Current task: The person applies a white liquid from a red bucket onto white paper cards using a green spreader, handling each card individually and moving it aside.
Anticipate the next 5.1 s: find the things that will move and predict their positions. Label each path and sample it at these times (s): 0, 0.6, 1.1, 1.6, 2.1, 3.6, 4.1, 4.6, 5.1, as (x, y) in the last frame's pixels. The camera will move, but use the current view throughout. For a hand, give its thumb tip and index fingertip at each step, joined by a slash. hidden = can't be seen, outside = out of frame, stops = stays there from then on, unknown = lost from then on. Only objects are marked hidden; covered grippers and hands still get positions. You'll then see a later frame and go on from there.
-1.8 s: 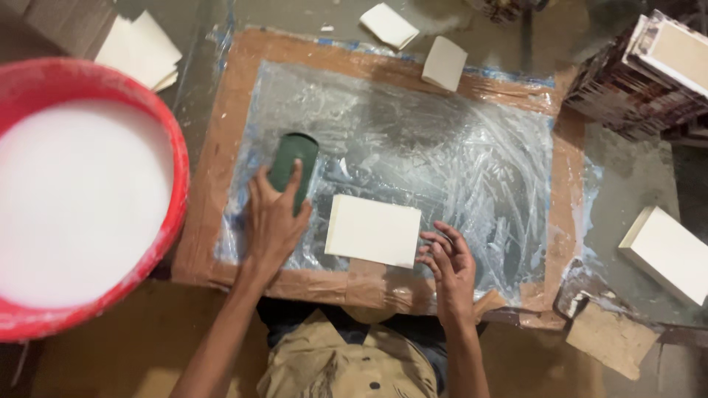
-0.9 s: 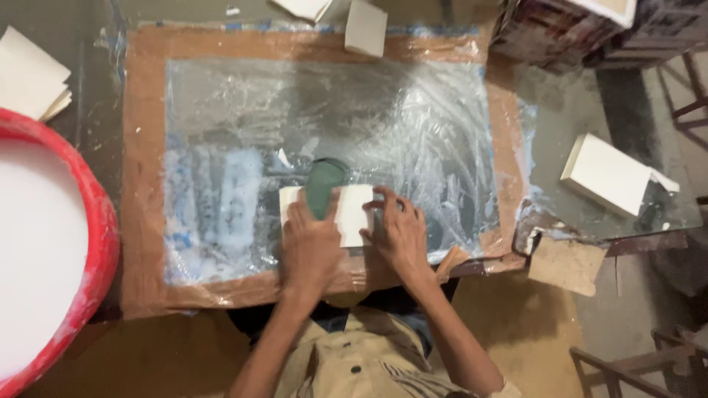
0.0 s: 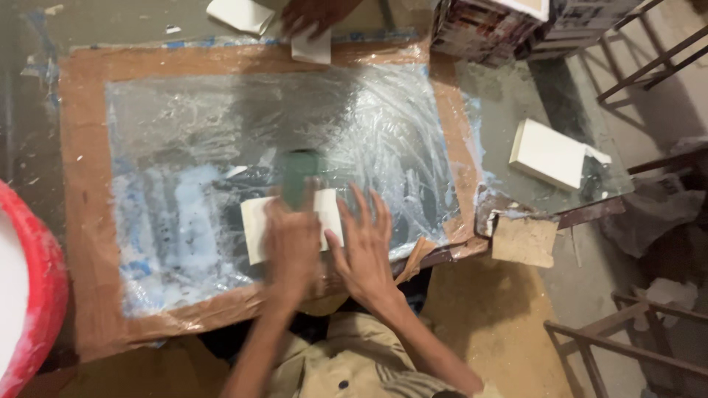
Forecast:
green spreader: (299, 197) (166, 217) (170, 221) (291, 222) (383, 197) (189, 232) (219, 228) (394, 200) (203, 225)
white paper card: (292, 226) (298, 223) (276, 186) hidden hidden hidden hidden hidden hidden
white paper card: hidden hidden (293, 226) (293, 226) (293, 226) (291, 64) hidden hidden hidden
left hand: (314, 221)/(307, 180) (200, 224)/(178, 194) (203, 228)/(177, 196) (305, 237)/(305, 198) (392, 220)/(392, 185) (222, 241)/(203, 210) (245, 245)/(235, 206) (398, 222)/(402, 191) (236, 236)/(223, 206)
right hand: (329, 233)/(339, 201) (285, 239)/(274, 224) (286, 182)/(288, 183) (334, 238)/(339, 202) (266, 260)/(281, 236) (308, 161)/(313, 141) (339, 240)/(351, 193) (266, 259)/(272, 222) (335, 240)/(345, 213)

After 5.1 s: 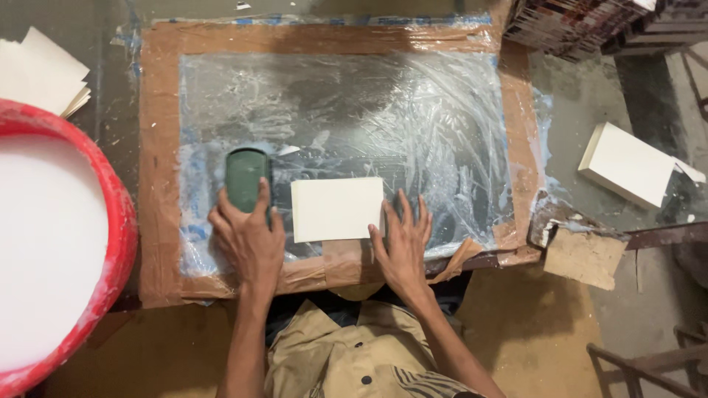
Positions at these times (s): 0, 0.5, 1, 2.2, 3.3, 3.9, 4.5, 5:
green spreader: (249, 197) (245, 198) (252, 206) (365, 183) (238, 189) (311, 206) (435, 206) (247, 195)
white paper card: (338, 209) (342, 204) (341, 111) (363, 21) (363, 21) hidden hidden hidden
white paper card: hidden hidden (357, 208) (357, 208) (334, 82) hidden hidden hidden
left hand: (277, 211)/(269, 180) (272, 211)/(261, 182) (278, 218)/(269, 188) (358, 206)/(377, 167) (271, 206)/(259, 174) (325, 225)/(331, 187) (418, 231)/(419, 192) (276, 209)/(262, 179)
right hand: (372, 228)/(385, 202) (319, 219)/(310, 201) (355, 136)/(357, 123) (365, 219)/(384, 185) (350, 136)/(354, 123) (375, 225)/(392, 189) (396, 223)/(405, 194) (378, 218)/(374, 204)

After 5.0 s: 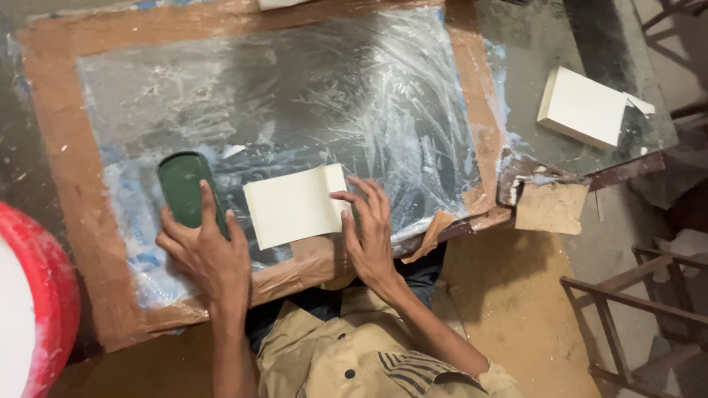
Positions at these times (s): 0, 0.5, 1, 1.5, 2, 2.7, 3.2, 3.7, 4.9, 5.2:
green spreader: (195, 206) (197, 208) (275, 193) (253, 198) (363, 177) (193, 202) (193, 202) (190, 208) (377, 186) (290, 191)
white paper card: (299, 206) (302, 207) (296, 6) hidden hidden hidden hidden hidden hidden hidden
left hand: (231, 216)/(209, 185) (235, 219)/(213, 189) (302, 218)/(289, 181) (290, 223)/(263, 191) (366, 202)/(365, 163) (229, 214)/(207, 183) (226, 213)/(204, 182) (225, 218)/(202, 186) (383, 211)/(387, 171) (305, 214)/(305, 170)
right hand: (344, 214)/(337, 199) (299, 207)/(312, 190) (332, 209)/(338, 166) (263, 250)/(247, 223) (309, 227)/(312, 184) (279, 219)/(267, 203) (342, 194)/(342, 172) (278, 225)/(302, 205) (267, 273)/(280, 241) (321, 231)/(331, 191)

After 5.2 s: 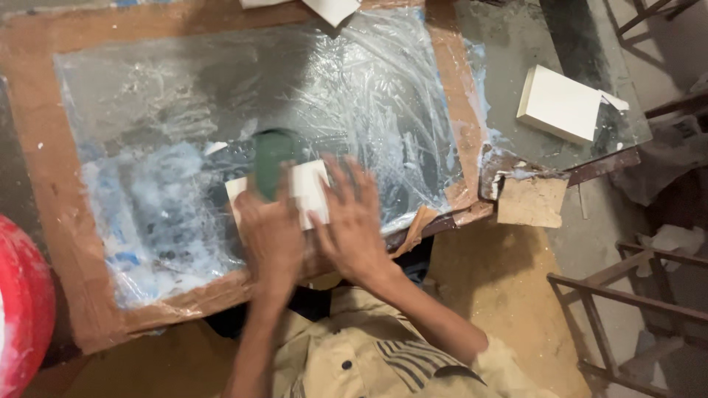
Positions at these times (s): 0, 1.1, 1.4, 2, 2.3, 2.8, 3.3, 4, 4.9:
green spreader: (273, 180) (179, 198) (178, 199) (176, 202) (174, 197) (172, 201) (250, 207) (329, 175) (151, 202)
white paper card: (280, 200) (280, 200) (280, 200) (284, 201) (269, 198) (256, 159) (277, 6) stops
left hand: (290, 203)/(288, 158) (214, 210)/(191, 178) (213, 210)/(190, 180) (213, 210)/(188, 179) (213, 209)/(187, 178) (208, 209)/(182, 179) (279, 228)/(267, 188) (341, 198)/(341, 164) (190, 209)/(163, 180)
right hand: (305, 218)/(315, 178) (328, 197)/(337, 182) (330, 196)/(336, 181) (259, 207)/(255, 187) (298, 183)/(294, 159) (262, 178)/(272, 173) (318, 216)/(322, 171) (350, 211)/(357, 176) (263, 219)/(244, 200)

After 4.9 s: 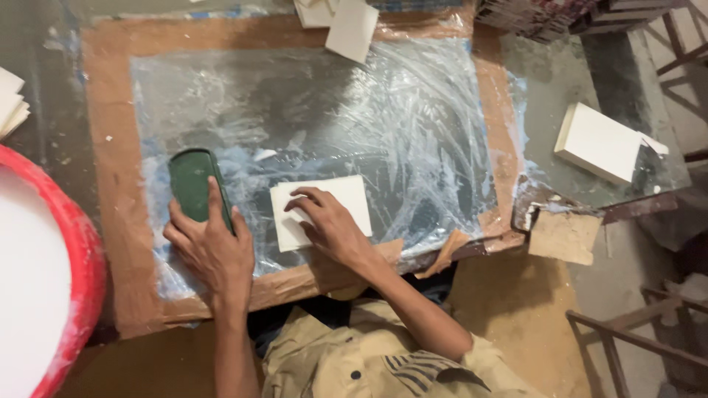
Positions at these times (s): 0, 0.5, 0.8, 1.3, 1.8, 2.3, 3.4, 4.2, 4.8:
green spreader: (201, 201) (201, 200) (202, 204) (284, 216) (449, 192) (221, 191) (227, 197) (426, 191) (203, 192)
white paper card: (322, 212) (315, 213) (294, 187) outside hidden hidden hidden hidden hidden
white paper card: hidden hidden (322, 216) (322, 216) (322, 216) (322, 216) (357, 11) hidden hidden
left hand: (234, 211)/(214, 181) (235, 212)/(216, 182) (236, 214)/(216, 184) (305, 242)/(300, 203) (431, 229)/(433, 197) (252, 203)/(236, 174) (262, 210)/(244, 179) (424, 221)/(430, 186) (239, 203)/(219, 174)
right hand: (302, 227)/(287, 207) (313, 228)/(324, 203) (303, 194)/(309, 192) (345, 231)/(355, 186) (398, 207)/(424, 175) (367, 224)/(371, 201) (362, 131)/(360, 106) (385, 207)/(393, 182) (362, 223)/(369, 205)

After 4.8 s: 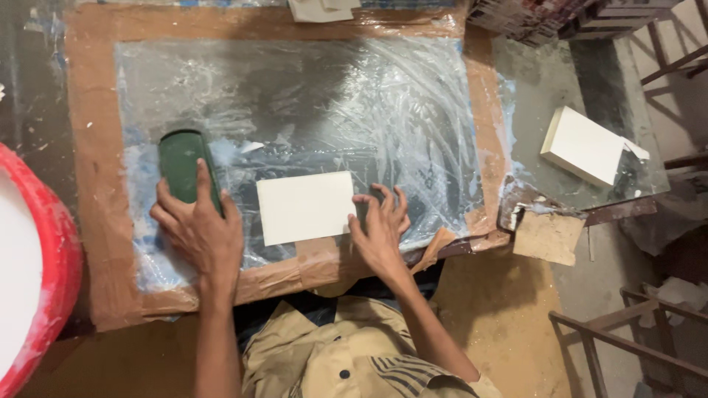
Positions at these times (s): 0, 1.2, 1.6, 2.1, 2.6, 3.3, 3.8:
green spreader: (189, 182) (192, 181) (192, 181) (193, 187) (193, 187) (189, 195) (296, 202)
white paper card: (308, 208) (303, 207) (302, 206) (303, 205) (292, 213) (303, 23) hidden
left hand: (226, 195)/(205, 165) (228, 194)/(207, 163) (227, 193)/(205, 164) (309, 219)/(310, 207) (206, 239)/(217, 205) (211, 205)/(173, 179) (310, 224)/(318, 183)
right hand: (351, 219)/(358, 201) (346, 190)/(359, 167) (347, 187)/(362, 162) (354, 185)/(364, 167) (283, 203)/(286, 193) (321, 142)/(318, 127) (350, 223)/(365, 178)

